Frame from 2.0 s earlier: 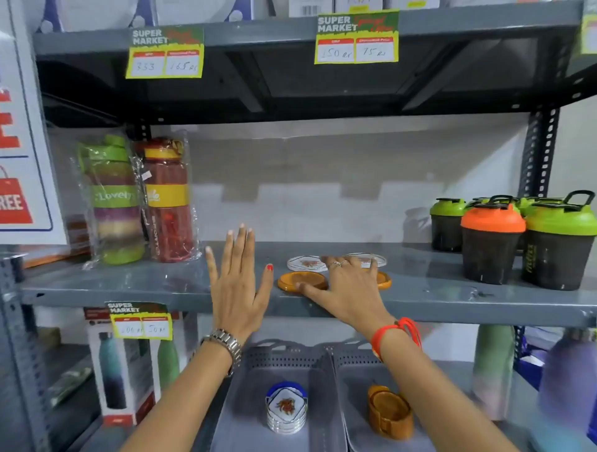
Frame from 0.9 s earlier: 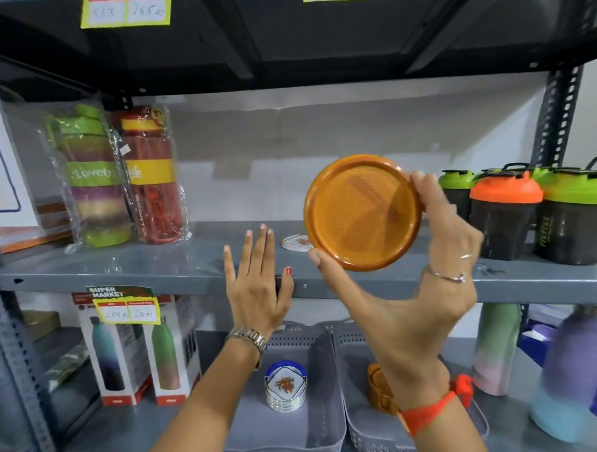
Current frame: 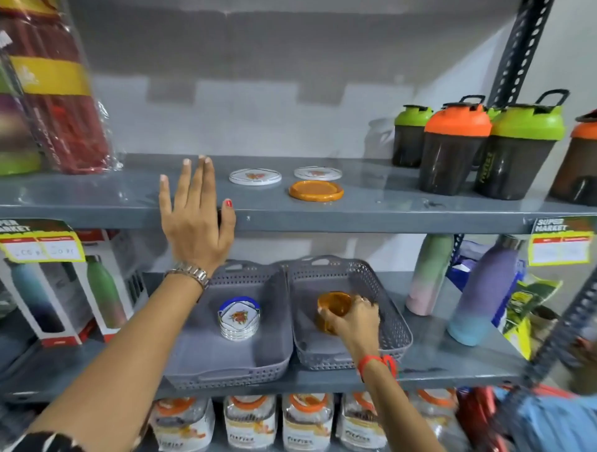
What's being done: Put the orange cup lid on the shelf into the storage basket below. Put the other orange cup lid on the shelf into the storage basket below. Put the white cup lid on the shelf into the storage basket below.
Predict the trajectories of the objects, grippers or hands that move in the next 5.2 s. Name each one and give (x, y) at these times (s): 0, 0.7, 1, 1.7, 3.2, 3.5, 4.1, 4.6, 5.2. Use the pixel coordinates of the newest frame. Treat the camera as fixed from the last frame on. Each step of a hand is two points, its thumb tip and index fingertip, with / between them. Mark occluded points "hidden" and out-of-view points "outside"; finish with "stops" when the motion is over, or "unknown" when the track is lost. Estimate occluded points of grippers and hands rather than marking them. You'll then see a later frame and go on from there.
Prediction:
orange cup lid: (315, 191) (315, 191) (315, 191) (315, 191) (289, 231) (312, 279) (329, 306) (328, 305) (325, 302)
left hand: (224, 192)/(202, 155) (222, 194)/(204, 157) (223, 194)/(204, 158) (224, 195)/(209, 160) (225, 194)/(216, 164) (225, 194)/(217, 162) (225, 196)/(218, 164) stops
right hand: (319, 308)/(343, 308) (322, 308)/(332, 317) (339, 318)/(342, 320) (326, 191)/(343, 184) (259, 260)/(305, 210) (292, 291)/(320, 276) (322, 311)/(339, 311) (301, 238)/(304, 234) (233, 181)/(267, 166)

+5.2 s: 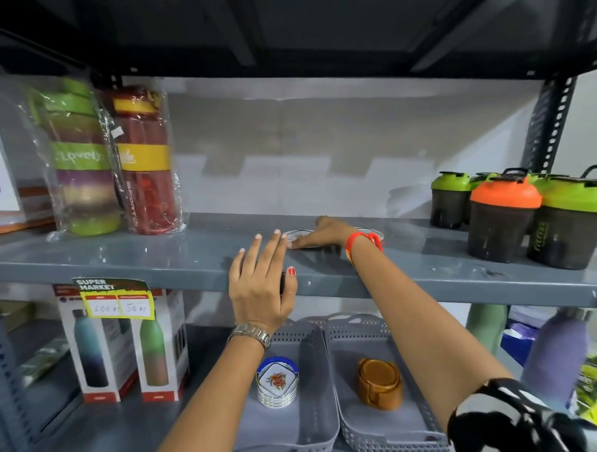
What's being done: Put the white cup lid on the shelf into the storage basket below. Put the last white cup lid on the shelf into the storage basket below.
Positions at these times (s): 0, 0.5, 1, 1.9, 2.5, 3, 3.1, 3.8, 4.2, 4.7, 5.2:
white floral cup lid: (298, 238) (352, 203) (368, 237) (274, 384) (273, 376) (283, 377) stops
white floral cup lid: (371, 234) (371, 234) (371, 234) (371, 234) (371, 234) (371, 234) (371, 234) (352, 235) (362, 192) (382, 220) (325, 377)
right hand: (287, 244)/(315, 229) (322, 228)/(377, 175) (331, 275)/(408, 205) (258, 399)/(282, 391) (261, 390)/(285, 376) (326, 306)/(333, 299) (340, 263)/(349, 251) (336, 236)/(363, 226) (336, 212)/(388, 176) (348, 247)/(404, 203) (306, 406)/(334, 361)

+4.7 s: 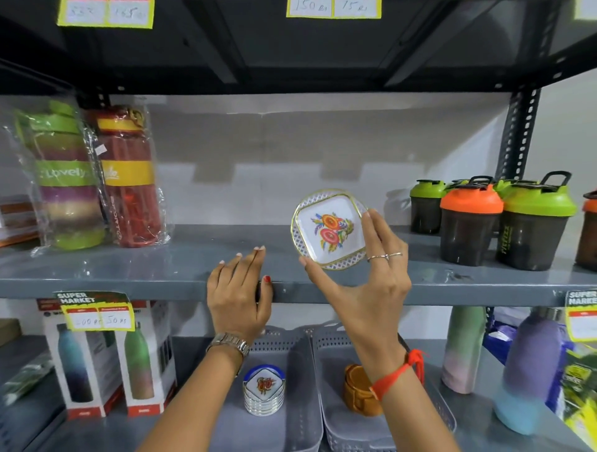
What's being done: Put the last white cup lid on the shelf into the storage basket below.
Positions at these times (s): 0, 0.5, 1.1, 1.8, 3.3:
white floral cup lid: (330, 229) (292, 381) (252, 388) (252, 378) (258, 376)
right hand: (312, 255)/(366, 212) (281, 411)/(311, 366) (244, 401)/(268, 395) (251, 403)/(265, 357) (347, 392)/(357, 373)

